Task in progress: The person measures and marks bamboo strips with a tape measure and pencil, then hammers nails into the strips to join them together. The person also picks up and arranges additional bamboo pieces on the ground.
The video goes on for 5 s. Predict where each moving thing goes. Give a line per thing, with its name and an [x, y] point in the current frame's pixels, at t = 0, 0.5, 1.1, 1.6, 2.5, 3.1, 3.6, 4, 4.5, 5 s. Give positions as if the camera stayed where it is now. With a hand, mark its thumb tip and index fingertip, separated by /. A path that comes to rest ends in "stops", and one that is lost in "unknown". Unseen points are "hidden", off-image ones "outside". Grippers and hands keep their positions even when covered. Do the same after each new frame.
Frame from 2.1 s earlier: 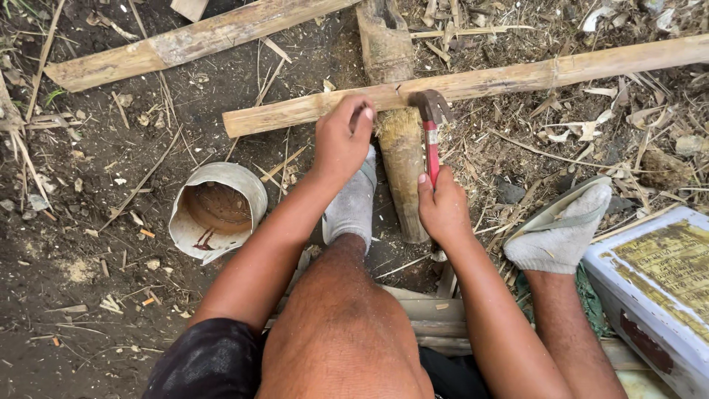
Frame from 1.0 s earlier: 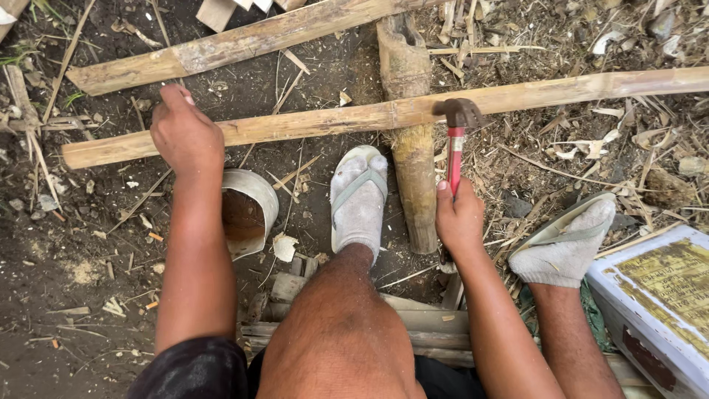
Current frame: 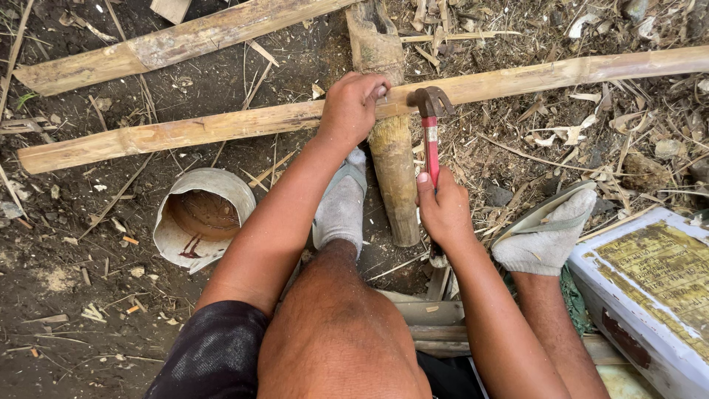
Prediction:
red-handled claw hammer: [430, 135] [433, 129] [472, 166] [416, 126] [468, 143] [427, 131] [426, 130] [429, 138] [438, 139] [436, 133]
long yellowish bamboo strip: [371, 106] [368, 105] [362, 107] [376, 99] [338, 113] [288, 114] [289, 112] [289, 112] [289, 112] [346, 105]
left hand: [381, 90]/[387, 86] [386, 94]/[391, 89] [386, 98]/[388, 90] [383, 96]/[387, 89] [290, 144]/[285, 109] [205, 158]/[189, 138] [232, 194]/[232, 196] [225, 203]/[224, 199] [352, 110]/[354, 101] [388, 87]/[391, 79]
right hand: [423, 175]/[429, 183] [427, 172]/[434, 179] [425, 191]/[427, 186] [415, 171]/[420, 177] [444, 179]/[438, 193] [417, 169]/[423, 180] [416, 169]/[425, 181] [416, 177]/[420, 194] [425, 180]/[430, 190] [424, 174]/[431, 185]

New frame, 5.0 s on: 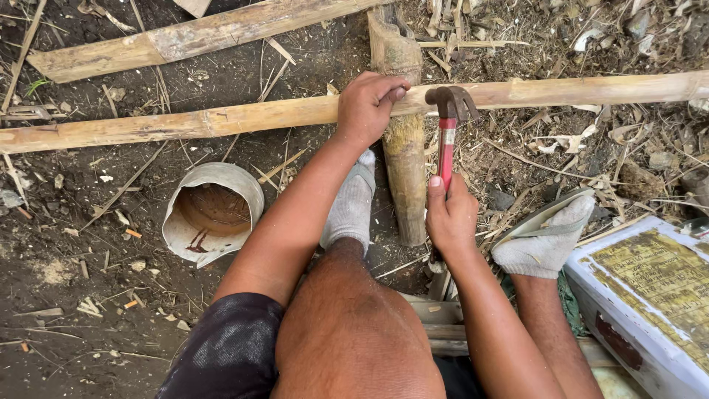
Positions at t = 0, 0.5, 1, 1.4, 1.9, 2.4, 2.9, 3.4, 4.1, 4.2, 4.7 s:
red-handled claw hammer: [446, 136] [466, 152] [435, 129] [425, 124] [451, 124] [463, 120] [447, 124] [438, 128] [437, 131] [444, 125] [452, 137]
long yellowish bamboo strip: [354, 106] [352, 106] [349, 107] [345, 106] [344, 107] [256, 124] [311, 105] [318, 105] [318, 105] [318, 105] [357, 108]
left hand: [401, 90]/[405, 82] [401, 89]/[407, 85] [403, 92]/[410, 89] [401, 92]/[407, 90] [398, 97]/[391, 82] [322, 113]/[294, 119] [217, 118]/[195, 114] [211, 169]/[209, 166] [240, 210]/[234, 205] [273, 204]/[271, 194] [359, 90]/[366, 76]
right hand: [434, 175]/[439, 187] [437, 193]/[437, 188] [426, 173]/[432, 179] [423, 171]/[432, 174] [438, 169]/[442, 176] [441, 164]/[441, 179] [430, 163]/[433, 178] [425, 168]/[428, 181] [423, 171]/[429, 182] [428, 166]/[434, 176] [437, 176]/[441, 186]

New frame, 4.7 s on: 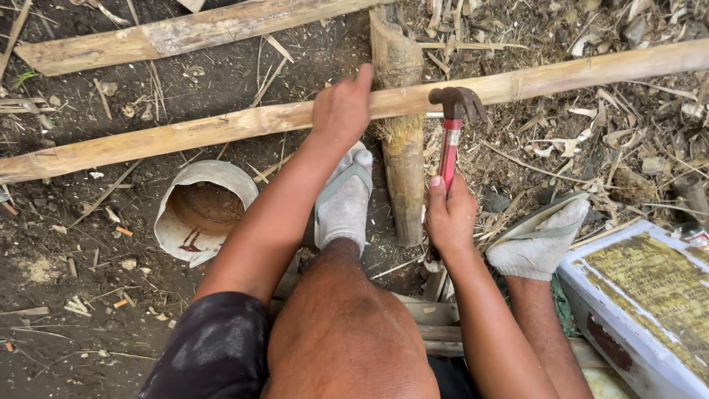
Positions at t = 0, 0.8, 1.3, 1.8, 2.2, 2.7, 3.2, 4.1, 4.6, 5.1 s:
red-handled claw hammer: [451, 139] [433, 136] [441, 157] [420, 137] [431, 130] [384, 158] [383, 161] [536, 131] [444, 145] [459, 141]
long yellowish bamboo strip: [354, 107] [354, 117] [352, 116] [346, 116] [346, 114] [265, 126] [265, 126] [351, 118] [273, 118] [277, 118]
left hand: [357, 90]/[364, 75] [394, 99]/[395, 92] [398, 102]/[401, 96] [395, 105]/[400, 96] [399, 103]/[400, 94] [225, 196]/[224, 193] [223, 203]/[222, 202] [339, 95]/[327, 80] [203, 103]/[193, 100] [364, 82]/[370, 70]
right hand: [435, 177]/[438, 188] [424, 176]/[431, 183] [423, 191]/[427, 192] [422, 183]/[432, 184] [427, 175]/[436, 184] [387, 198]/[396, 201] [384, 198]/[392, 197] [505, 160]/[499, 174] [435, 180]/[440, 192] [443, 176]/[446, 190]

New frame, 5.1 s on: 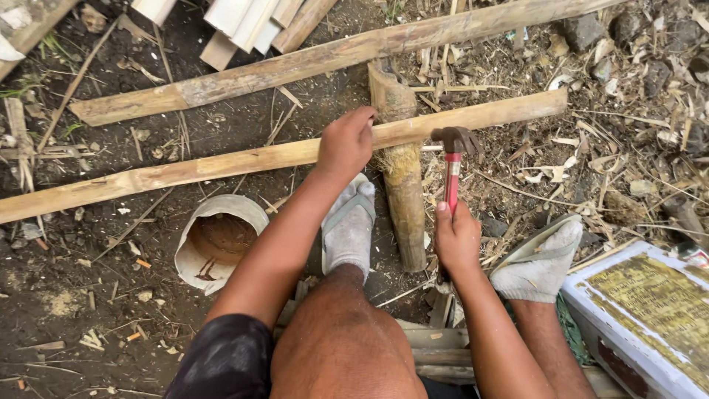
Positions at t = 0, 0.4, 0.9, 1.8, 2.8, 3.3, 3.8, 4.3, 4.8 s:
red-handled claw hammer: [453, 171] [443, 173] [434, 179] [458, 193] [468, 185] [498, 236] [495, 326] outside outside
long yellowish bamboo strip: [288, 155] [288, 169] [301, 168] [302, 168] [274, 170] [177, 228] stops
left hand: [365, 122]/[369, 112] [366, 136]/[362, 126] [402, 139]/[405, 133] [409, 147]/[408, 137] [396, 157]/[401, 135] [429, 335]/[446, 289] outside outside outside
right hand: [440, 203]/[445, 216] [434, 207]/[439, 217] [429, 212]/[436, 221] [440, 215]/[445, 214] [456, 222]/[462, 227] [520, 285]/[500, 254] outside [560, 383]/[539, 361] outside/[532, 380]

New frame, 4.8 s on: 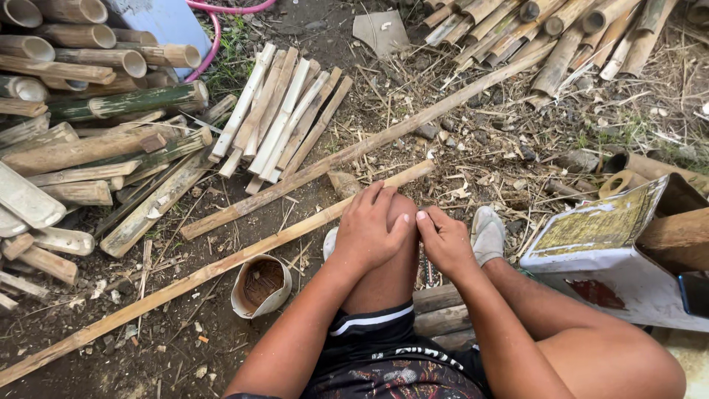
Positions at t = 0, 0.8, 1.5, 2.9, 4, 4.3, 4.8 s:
short bamboo slat: [319, 125] [319, 125] [319, 125] [313, 103] [308, 63] stops
short bamboo slat: hidden hidden hidden [295, 126] [311, 123] [325, 117] [353, 88]
short bamboo slat: hidden hidden hidden [279, 135] [283, 111] [283, 95] [293, 84]
left hand: [406, 219]/[392, 186] [409, 240]/[405, 223] [304, 165]/[304, 155] [300, 180]/[292, 176] [283, 158]/[286, 161] [280, 151]/[283, 156] [289, 153]/[294, 161]
right hand: [421, 213]/[421, 216] [399, 233]/[399, 230] [368, 191]/[371, 193] [312, 144]/[313, 144] [304, 150]/[301, 155] [319, 146]/[317, 152] [334, 122]/[339, 125]

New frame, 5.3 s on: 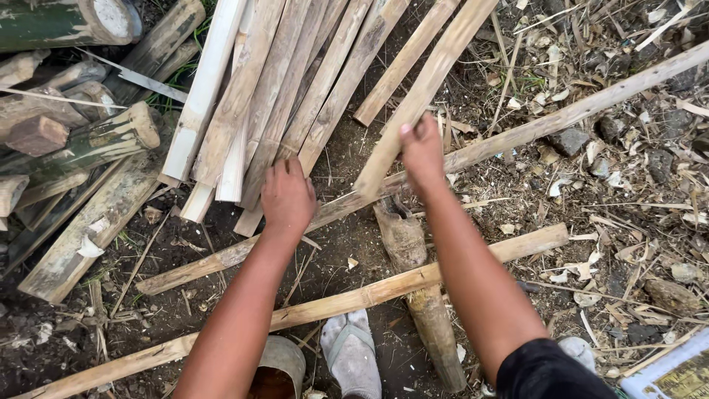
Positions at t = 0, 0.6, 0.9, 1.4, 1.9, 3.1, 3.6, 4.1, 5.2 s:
short bamboo slat: [430, 83] [433, 43] [433, 43] [433, 43] [433, 43] [433, 43] [433, 43] [433, 43] hidden
short bamboo slat: [349, 78] [386, 88] [411, 76] [437, 65] [516, 25] stops
short bamboo slat: [323, 80] [323, 80] [323, 80] [323, 80] [323, 80] [390, 139] [456, 99] [463, 70] [463, 70]
short bamboo slat: hidden [314, 98] [314, 98] [319, 88] [303, 114] [356, 133] [422, 92] [426, 75] hidden
short bamboo slat: [238, 94] [238, 94] [238, 94] [238, 94] [238, 94] [238, 94] [238, 94] [238, 94] [411, 96]
left hand: [312, 181]/[296, 159] [371, 201]/[356, 180] [339, 191]/[340, 181] [290, 191]/[279, 160] [287, 200]/[265, 177] [330, 196]/[338, 201] [385, 153]/[387, 154] [270, 150]/[240, 118] [290, 180]/[278, 159]
right hand: [404, 123]/[421, 107] [370, 152]/[363, 143] [406, 128]/[393, 125] [412, 115]/[430, 100] [312, 168]/[317, 148] [392, 181]/[375, 187] [443, 140]/[424, 148] [379, 167]/[380, 156] [395, 146]/[389, 148]

